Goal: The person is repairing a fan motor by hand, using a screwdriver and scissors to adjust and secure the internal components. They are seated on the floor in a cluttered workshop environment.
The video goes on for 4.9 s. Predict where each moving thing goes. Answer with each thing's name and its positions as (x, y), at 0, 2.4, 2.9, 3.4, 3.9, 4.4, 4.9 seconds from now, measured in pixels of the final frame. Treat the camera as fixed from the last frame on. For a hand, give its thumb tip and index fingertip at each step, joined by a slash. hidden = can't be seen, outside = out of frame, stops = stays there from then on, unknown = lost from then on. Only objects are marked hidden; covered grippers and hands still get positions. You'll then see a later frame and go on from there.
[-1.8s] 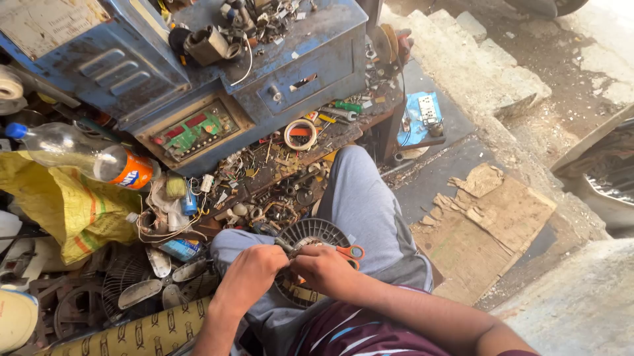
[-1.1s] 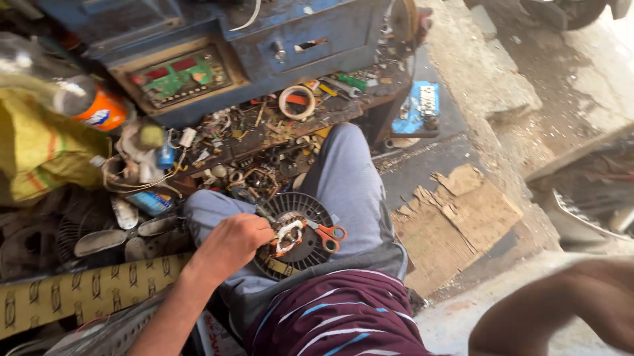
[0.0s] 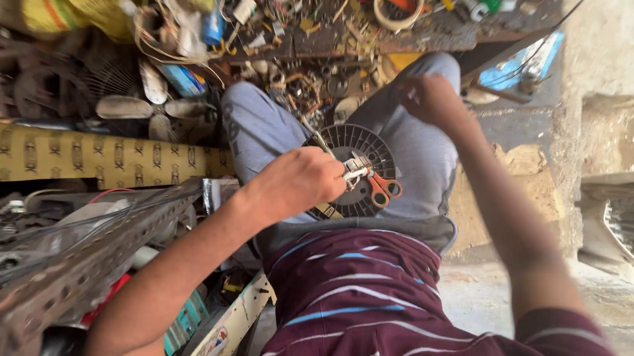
fan motor stator with copper windings: (352, 172) hidden (321, 201) (326, 203) (348, 199) stops
blue-handled screwdriver: hidden hidden hidden (373, 140) (446, 251) (380, 242) (372, 242)
right hand: (405, 99)/(400, 89) (354, 87)/(351, 87) (300, 124)/(300, 116) (382, 148)/(384, 141) (453, 235)/(412, 218) (370, 242)/(369, 235) (360, 240)/(359, 232)

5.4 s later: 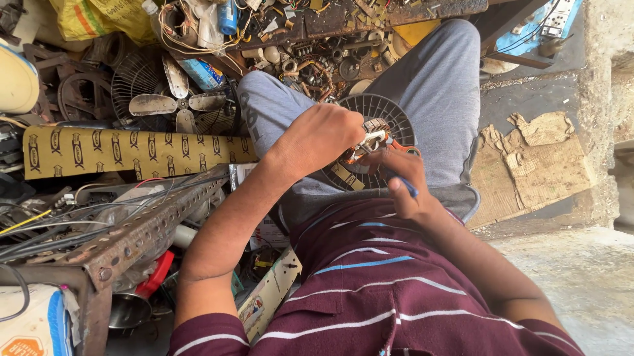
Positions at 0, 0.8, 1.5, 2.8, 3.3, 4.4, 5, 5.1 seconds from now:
blue-handled screwdriver: (394, 175) (396, 176) (378, 183) hidden hidden hidden hidden hidden
right hand: (387, 180)/(364, 161) (390, 174)/(392, 171) (373, 200)/(371, 188) (373, 169)/(371, 176) (379, 159)/(383, 178) (383, 157)/(395, 173) (365, 182)/(365, 187) (367, 184)/(368, 169)

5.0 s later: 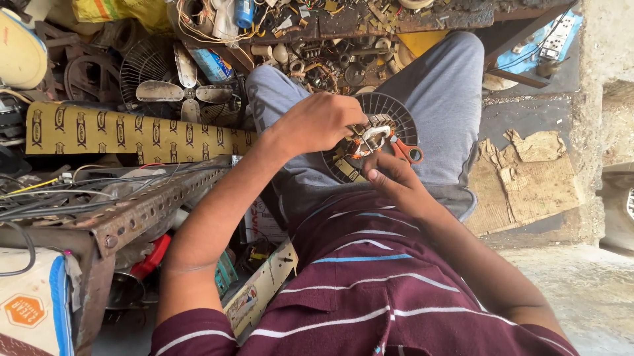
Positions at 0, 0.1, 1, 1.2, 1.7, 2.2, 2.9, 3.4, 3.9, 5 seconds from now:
blue-handled screwdriver: hidden hidden (378, 142) (375, 146) (367, 154) (369, 145) (369, 140) (369, 145) (365, 145) (356, 152)
left hand: (349, 128)/(364, 124) (350, 124)/(355, 127) (355, 126)/(350, 130) (356, 127)/(351, 130) (354, 128)/(350, 131) stops
right hand: (370, 172)/(369, 178) (372, 174)/(373, 160) (382, 152)/(377, 143) (363, 168)/(361, 158) (357, 171)/(362, 169) (363, 159)/(368, 162) (365, 162)/(370, 161) (366, 151)/(368, 159) (367, 155)/(374, 160) (348, 166)/(360, 169)

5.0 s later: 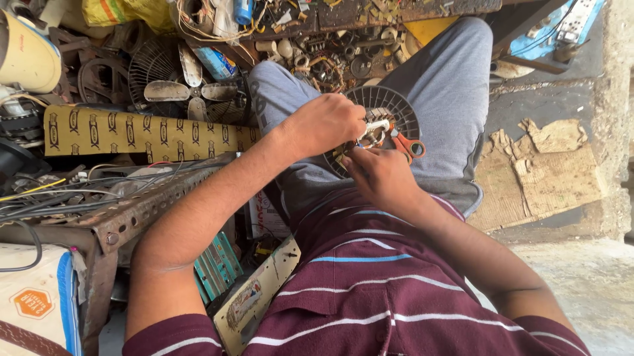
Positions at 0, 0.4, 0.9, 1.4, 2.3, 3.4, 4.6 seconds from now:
blue-handled screwdriver: (357, 148) (357, 146) (355, 145) (358, 149) (364, 140) (345, 132) (410, 82)
left hand: (351, 129)/(346, 129) (349, 128)/(344, 130) (345, 131)/(343, 132) (342, 127)/(341, 132) (347, 129)/(338, 134) (342, 138)/(337, 144) (355, 148)/(326, 98)
right hand: (348, 163)/(360, 166) (348, 163)/(360, 166) (346, 158)/(352, 160) (347, 173)/(355, 172) (362, 152)/(368, 169) (352, 174)/(360, 178) (381, 107)/(383, 100)

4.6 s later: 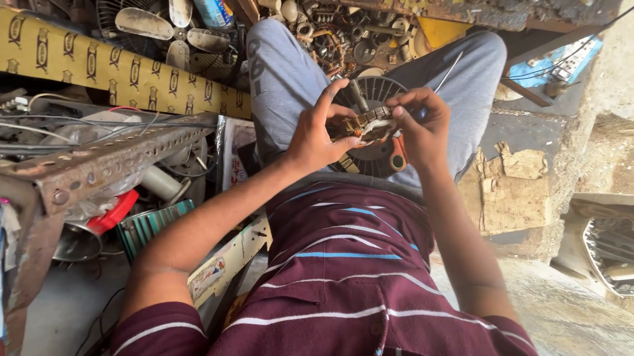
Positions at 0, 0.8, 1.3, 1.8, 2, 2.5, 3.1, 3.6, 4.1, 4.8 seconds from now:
fan motor stator with copper windings: (371, 126) (357, 115) (357, 113) (347, 105) (346, 103) (351, 105) (359, 106) (368, 117) stops
blue-handled screwdriver: (436, 90) (391, 122) (388, 108) stops
orange-handled scissors: (398, 152) (398, 152) (398, 152) (373, 127) (377, 130) (387, 140) (422, 178) (378, 138) stops
left hand: (357, 142)/(343, 81) (356, 110)/(324, 76) (357, 105)/(322, 75) (358, 100)/(325, 69) (360, 101)/(324, 68) (369, 111)/(325, 68) (368, 106)/(334, 69) (373, 113)/(350, 80) stops
right hand: (395, 107)/(401, 100) (403, 125)/(390, 121) (394, 134)/(390, 124) (378, 137)/(379, 122) (379, 142)/(385, 122) (387, 149)/(393, 132) (421, 187)/(424, 169) (378, 160)/(389, 147) (379, 162)/(387, 151) (384, 160)/(391, 158)

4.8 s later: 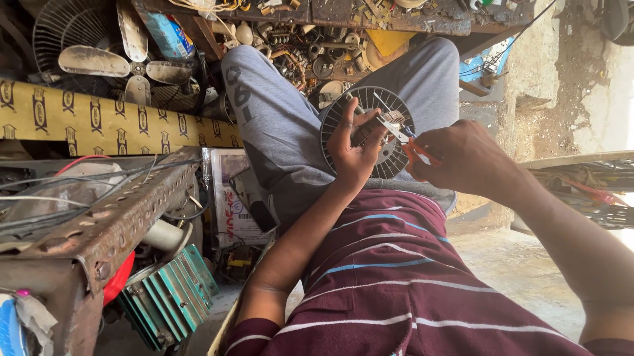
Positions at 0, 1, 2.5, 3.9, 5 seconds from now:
fan motor stator with copper windings: (379, 129) (383, 133) (384, 132) (381, 131) (396, 134)
left hand: (385, 128)/(356, 99) (386, 130)/(359, 102) (385, 130)/(359, 102) (387, 132)/(361, 104) (389, 141)/(353, 103)

